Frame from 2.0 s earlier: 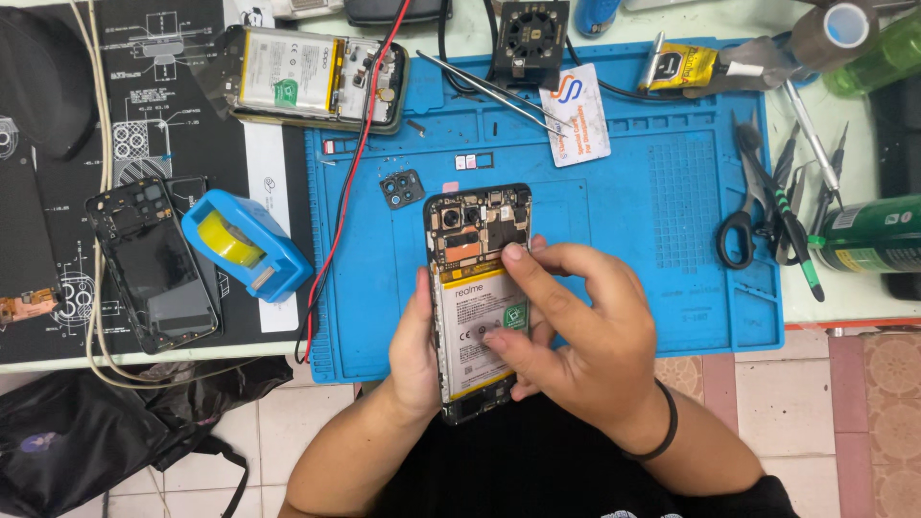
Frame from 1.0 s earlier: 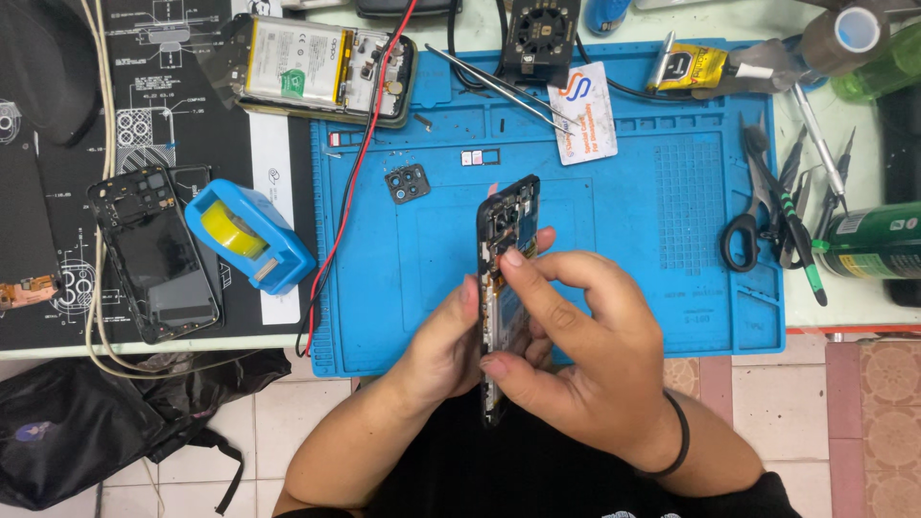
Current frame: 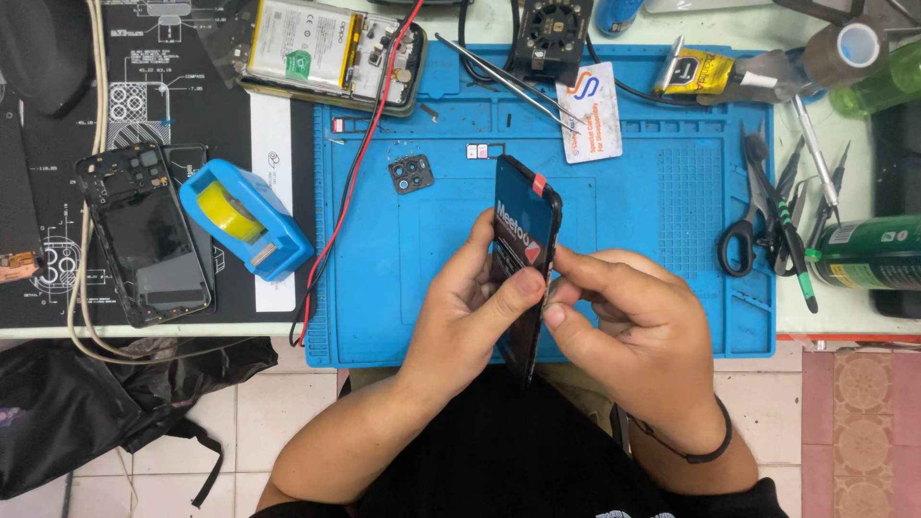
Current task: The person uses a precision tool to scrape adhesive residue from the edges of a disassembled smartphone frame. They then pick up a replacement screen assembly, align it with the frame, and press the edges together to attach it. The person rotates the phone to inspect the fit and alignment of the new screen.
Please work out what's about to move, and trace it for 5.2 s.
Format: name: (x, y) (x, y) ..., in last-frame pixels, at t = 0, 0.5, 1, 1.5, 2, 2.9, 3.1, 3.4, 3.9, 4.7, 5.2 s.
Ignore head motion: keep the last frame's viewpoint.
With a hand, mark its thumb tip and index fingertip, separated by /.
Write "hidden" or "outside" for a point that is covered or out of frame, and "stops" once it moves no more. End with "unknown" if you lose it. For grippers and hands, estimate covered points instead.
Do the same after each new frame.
left hand: (536, 278)/(532, 213) (539, 284)/(529, 213) (532, 285)/(524, 212) (529, 289)/(521, 213) (530, 288)/(521, 214) (539, 286)/(531, 213) (545, 287)/(536, 211) (550, 277)/(543, 213) (536, 252)/(538, 210) (544, 250)/(547, 221) (541, 246)/(546, 217)
right hand: (553, 313)/(554, 250) (552, 317)/(556, 253) (543, 318)/(548, 255) (542, 320)/(548, 257) (544, 321)/(550, 259) (555, 317)/(563, 255) (563, 319)/(570, 257) (570, 311)/(577, 250) (559, 287)/(558, 231) (565, 281)/(564, 227) (563, 278)/(562, 224)

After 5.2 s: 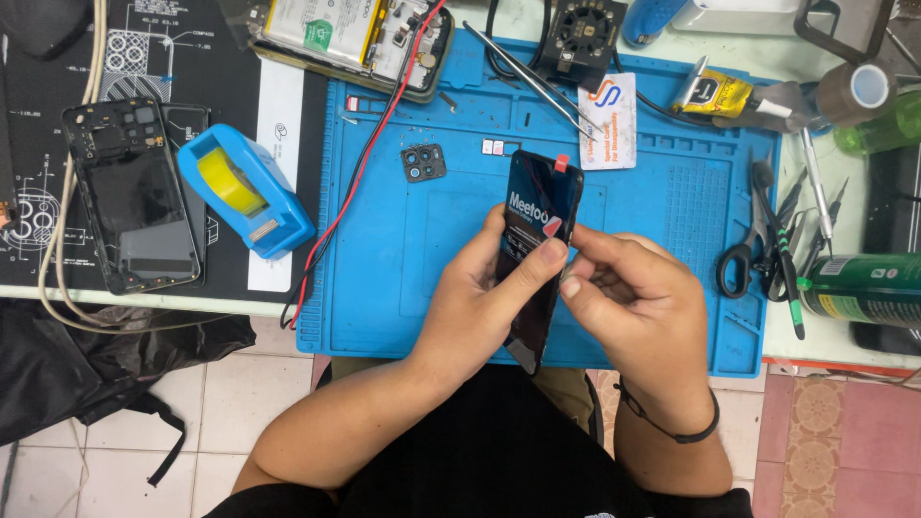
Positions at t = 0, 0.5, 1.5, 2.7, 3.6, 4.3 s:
smartphone with exposed battery and Meetoo replacement screen: (537, 259) (524, 255) (567, 247) (566, 242) (464, 201) (460, 209)
left hand: (549, 249)/(555, 221) (540, 236)/(543, 217) (531, 282)/(526, 209) (526, 274)/(508, 202) (427, 203)/(515, 180) (490, 264)/(504, 213)
right hand: (565, 283)/(569, 229) (554, 273)/(556, 219) (586, 274)/(590, 232) (584, 267)/(592, 235) (551, 311)/(536, 281) (559, 309)/(555, 278)

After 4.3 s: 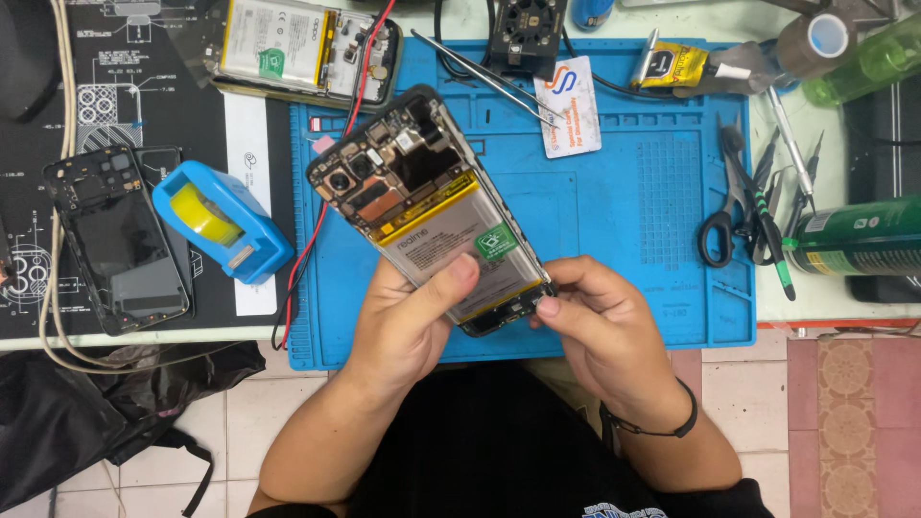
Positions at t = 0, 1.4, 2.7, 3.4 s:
smartphone with exposed battery and Meetoo replacement screen: (433, 213) (467, 235) (369, 290) (375, 303)
left hand: (464, 263)/(475, 212) (487, 277)/(496, 232) (405, 331)/(378, 266) (423, 329)/(396, 279)
right hand: (546, 300)/(538, 270) (575, 223)/(582, 194) (527, 339)/(538, 310) (537, 315)/(540, 291)

